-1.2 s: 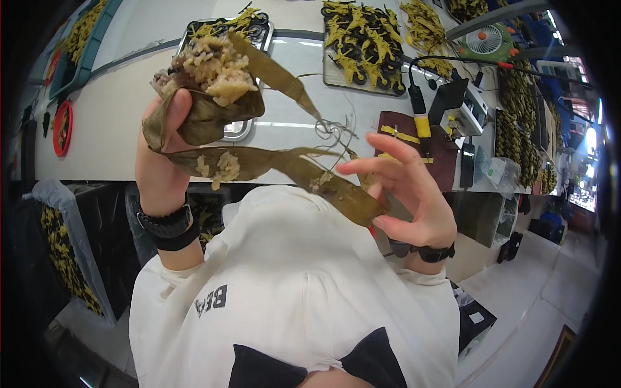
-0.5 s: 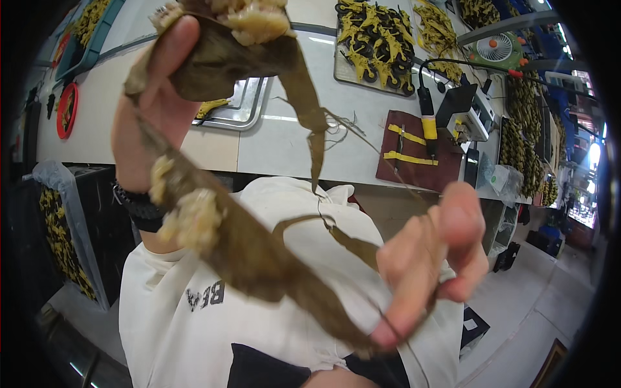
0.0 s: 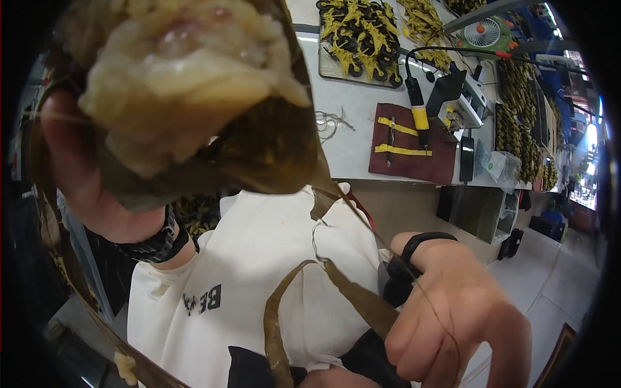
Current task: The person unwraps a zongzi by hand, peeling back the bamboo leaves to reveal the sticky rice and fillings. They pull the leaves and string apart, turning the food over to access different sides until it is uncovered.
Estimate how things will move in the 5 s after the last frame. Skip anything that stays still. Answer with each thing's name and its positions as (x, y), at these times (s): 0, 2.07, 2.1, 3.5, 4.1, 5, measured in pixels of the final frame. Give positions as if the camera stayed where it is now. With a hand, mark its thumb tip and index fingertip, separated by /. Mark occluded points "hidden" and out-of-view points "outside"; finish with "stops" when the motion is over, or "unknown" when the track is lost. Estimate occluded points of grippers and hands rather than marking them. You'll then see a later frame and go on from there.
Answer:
partly unwrapped zongzi in bamboo leaves: (199, 97) (228, 25) (227, 25) (353, 117) (328, 75) (381, 92)
left hand: (48, 108)/(127, 35) (198, 16)/(230, 2) (198, 15)/(230, 2) (253, 101)/(286, 64) (248, 61)/(271, 53) (406, 129)/(414, 65)
right hand: outside (390, 264)/(385, 117) (389, 263)/(386, 118) (485, 381)/outside (455, 298)/(501, 184) (406, 265)/(422, 194)

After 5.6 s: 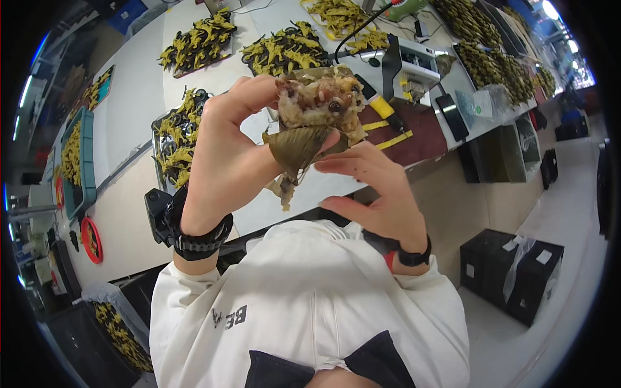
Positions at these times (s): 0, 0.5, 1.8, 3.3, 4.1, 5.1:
partly unwrapped zongzi in bamboo leaves: (316, 114) (444, 86) (554, 185) (521, 116) (522, 155) (465, 119)
left hand: (331, 144)/(314, 108) (471, 109)/(455, 78) (547, 182)/(542, 166) (525, 136)/(512, 108) (514, 179)/(510, 137) (454, 118)/(458, 115)
right hand: (334, 200)/(330, 163) (458, 192)/(458, 171) (566, 246)/(573, 256) (543, 189)/(545, 182) (561, 213)/(556, 218) (504, 171)/(498, 137)

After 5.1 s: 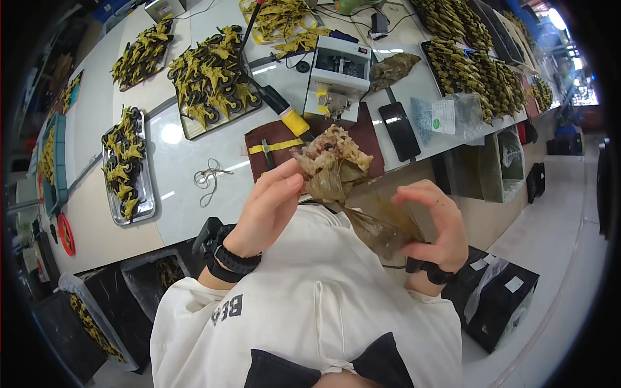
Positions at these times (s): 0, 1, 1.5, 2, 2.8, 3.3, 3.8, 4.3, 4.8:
partly unwrapped zongzi in bamboo leaves: (334, 165) (315, 157) (316, 150) (329, 163) (321, 190) (342, 194) (356, 188) (388, 240) (412, 377)
left hand: (294, 171)/(329, 156) (311, 189)/(310, 157) (340, 214)/(308, 163) (313, 191)/(311, 164) (284, 170)/(272, 146) (291, 177)/(312, 141) (302, 204)/(303, 193) (313, 284)/(314, 262) outside
right hand: (406, 242)/(401, 193) (332, 203)/(355, 185) (347, 193)/(359, 187) (352, 208)/(367, 198) (349, 230)/(365, 218) (381, 230)/(395, 220) (406, 216)/(416, 210) (447, 261)/(450, 240) (455, 346)/(451, 337)

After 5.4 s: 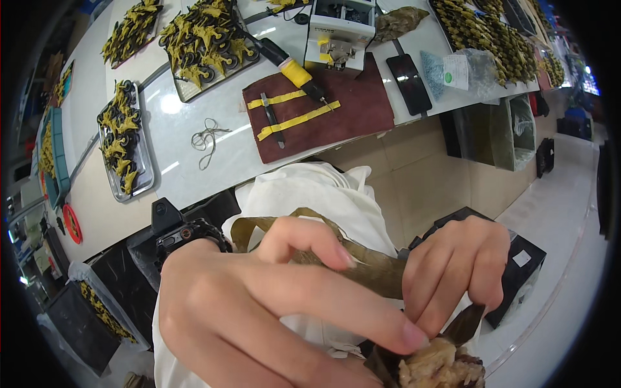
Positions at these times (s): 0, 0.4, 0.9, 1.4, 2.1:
partly unwrapped zongzi in bamboo leaves: (435, 367) (422, 330) (400, 246) (432, 280) (373, 299)
left hand: outside (326, 360)/(296, 357) (281, 286)/(290, 266) (224, 342)/(246, 313) outside
right hand: (487, 310)/(477, 298) (466, 290)/(466, 270) (468, 226)/(455, 206) (493, 271)/(487, 245) (500, 358)/(474, 350)

